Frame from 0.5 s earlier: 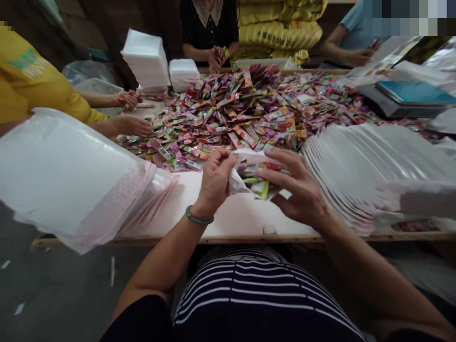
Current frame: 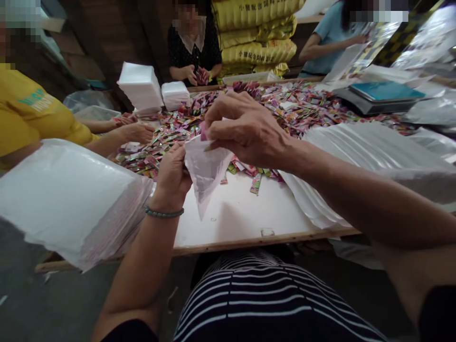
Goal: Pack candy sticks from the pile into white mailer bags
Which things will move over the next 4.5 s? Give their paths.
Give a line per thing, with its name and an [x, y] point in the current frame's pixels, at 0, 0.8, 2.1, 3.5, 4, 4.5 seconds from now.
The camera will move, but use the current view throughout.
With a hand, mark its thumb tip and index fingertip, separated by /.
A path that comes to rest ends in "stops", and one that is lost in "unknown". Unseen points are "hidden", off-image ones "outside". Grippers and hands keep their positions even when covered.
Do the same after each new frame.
white bubble mailer bag: [207, 169] [204, 221] [222, 213] stops
bunch of pink and purple candy sticks: hidden hidden hidden [259, 210] [258, 206] [261, 201]
left hand: [197, 148]/[191, 148] [210, 225]/[213, 231] [222, 190]/[222, 189] [225, 177]/[220, 177] [223, 179]/[222, 177] [245, 174]/[242, 173]
right hand: [203, 141]/[209, 144] [229, 164]/[230, 160] [241, 168]/[240, 167] [252, 182]/[258, 177] [255, 199]/[255, 196] [259, 160]/[253, 160]

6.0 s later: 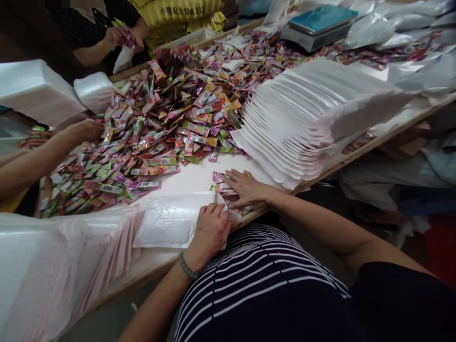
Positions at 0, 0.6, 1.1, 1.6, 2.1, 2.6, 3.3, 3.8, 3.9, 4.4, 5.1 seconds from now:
white bubble mailer bag: [178, 220] [173, 226] [172, 211] [158, 216] [96, 222] [120, 217] [180, 192] [197, 245] [205, 240] [214, 231] [212, 221]
bunch of pink and purple candy sticks: [227, 190] [227, 178] [223, 191] [197, 190] [133, 187] [184, 169] [196, 185] hidden hidden hidden hidden
left hand: [230, 221]/[231, 217] [189, 236]/[196, 213] [210, 215]/[208, 186] [205, 208]/[203, 178] [156, 199]/[158, 158] [179, 197]/[146, 154] [201, 212]/[194, 183] [183, 192]/[190, 191] [185, 188]/[191, 189] [187, 184]/[195, 178] [196, 194]/[191, 183]
right hand: [232, 203]/[221, 176] [232, 186]/[222, 173] [217, 194]/[211, 190] [209, 195]/[203, 195] [164, 199]/[166, 199] [202, 176]/[203, 182] [211, 193]/[209, 180] [219, 172]/[221, 179] [222, 168]/[225, 172] [194, 165]/[191, 167] [211, 186]/[210, 177]

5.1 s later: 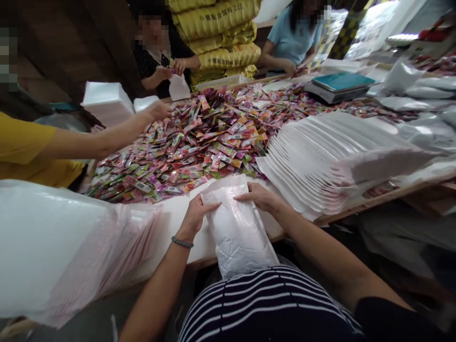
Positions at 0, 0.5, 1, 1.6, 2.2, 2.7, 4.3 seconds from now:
white bubble mailer bag: [237, 228] [240, 231] [241, 237] [242, 241] [241, 242] [241, 242] [387, 50]
left hand: [221, 202]/[216, 192] [216, 208]/[214, 209] [206, 227]/[216, 218] [221, 211]/[217, 224] [218, 214]/[213, 217] [219, 217]/[215, 220] [210, 212]/[204, 211]
right hand: [235, 198]/[233, 191] [248, 200]/[246, 202] [255, 219]/[252, 220] [231, 224]/[223, 211] [227, 223]/[222, 213] [229, 220]/[221, 215] [403, 45]/[371, 76]

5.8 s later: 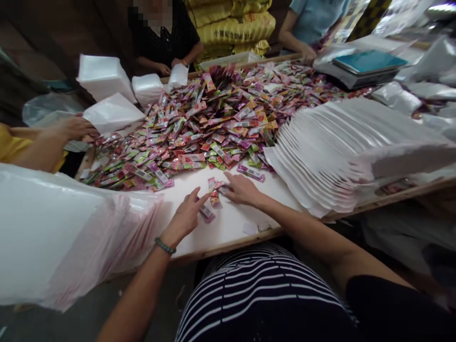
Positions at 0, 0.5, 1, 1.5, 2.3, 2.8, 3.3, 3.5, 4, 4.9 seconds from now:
white bubble mailer bag: [46, 233] [46, 233] [46, 233] [46, 233] [46, 233] [46, 233] [46, 233] [46, 233] [46, 233] [14, 235]
bunch of colorful candy sticks: [212, 198] [227, 207] [238, 219] [238, 225] [232, 225] [232, 225] [234, 223] [235, 217] [228, 219] [227, 221]
left hand: [192, 213]/[211, 194] [218, 203]/[220, 206] [225, 219]/[234, 209] [228, 221]/[233, 210] [216, 190]/[222, 177] [219, 193]/[224, 192] [224, 203]/[229, 201] [225, 216]/[228, 201] [228, 233]/[225, 204] [66, 258]/[64, 226]
right hand: [227, 189]/[227, 176] [239, 183]/[232, 177] [246, 177]/[239, 175] [227, 177]/[224, 176] [224, 176]/[222, 177] [218, 147]/[218, 148] unknown

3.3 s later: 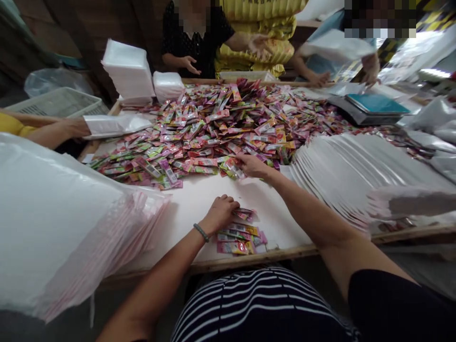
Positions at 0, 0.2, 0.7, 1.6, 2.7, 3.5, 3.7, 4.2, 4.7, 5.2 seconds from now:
white bubble mailer bag: [50, 219] [50, 219] [50, 219] [18, 219] [210, 199] [207, 205] [210, 208] [235, 189] [225, 184] [232, 236]
bunch of colorful candy sticks: [240, 235] [244, 229] [235, 229] [233, 232] [245, 210] [247, 216] [243, 202] [235, 169] [223, 202] [215, 226]
left hand: [233, 213]/[239, 211] [235, 227]/[239, 211] [235, 246]/[236, 214] [70, 254]/[73, 216] [231, 208]/[231, 206] [240, 209]/[240, 209] [247, 199]/[242, 200] [223, 166]/[216, 173] [205, 167]/[203, 171] [219, 217]/[222, 225]

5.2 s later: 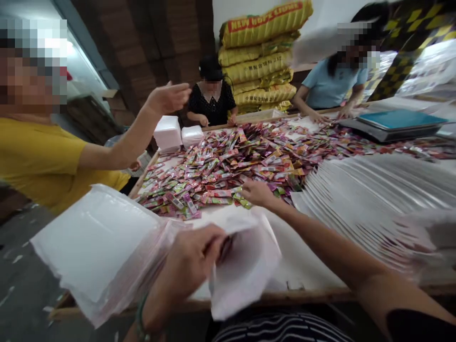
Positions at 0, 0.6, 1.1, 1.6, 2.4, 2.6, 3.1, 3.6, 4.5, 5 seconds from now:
white bubble mailer bag: [239, 258] [256, 268] stops
bunch of green and orange candy sticks: hidden [254, 220] [255, 223] [253, 222] [259, 222] [260, 221] [220, 225] [213, 229] stops
few green and pink candy sticks: hidden hidden hidden hidden hidden hidden [252, 202] [245, 218] stops
left hand: [225, 239]/[229, 247] [246, 225]/[251, 222] [237, 219]/[242, 219] [230, 213]/[231, 215] [256, 229]/[251, 218] [255, 223]/[257, 219] [226, 219]/[224, 212] [217, 226]/[214, 220] [214, 224]/[211, 219] [213, 224]/[210, 219]
right hand: [238, 191]/[244, 190] [269, 217]/[257, 211] [264, 211]/[263, 214] [261, 224]/[259, 223] [240, 193]/[235, 193] [241, 191]/[239, 192] [255, 200]/[258, 206] [246, 212]/[246, 201] [235, 197]/[236, 189] [231, 204]/[227, 201]

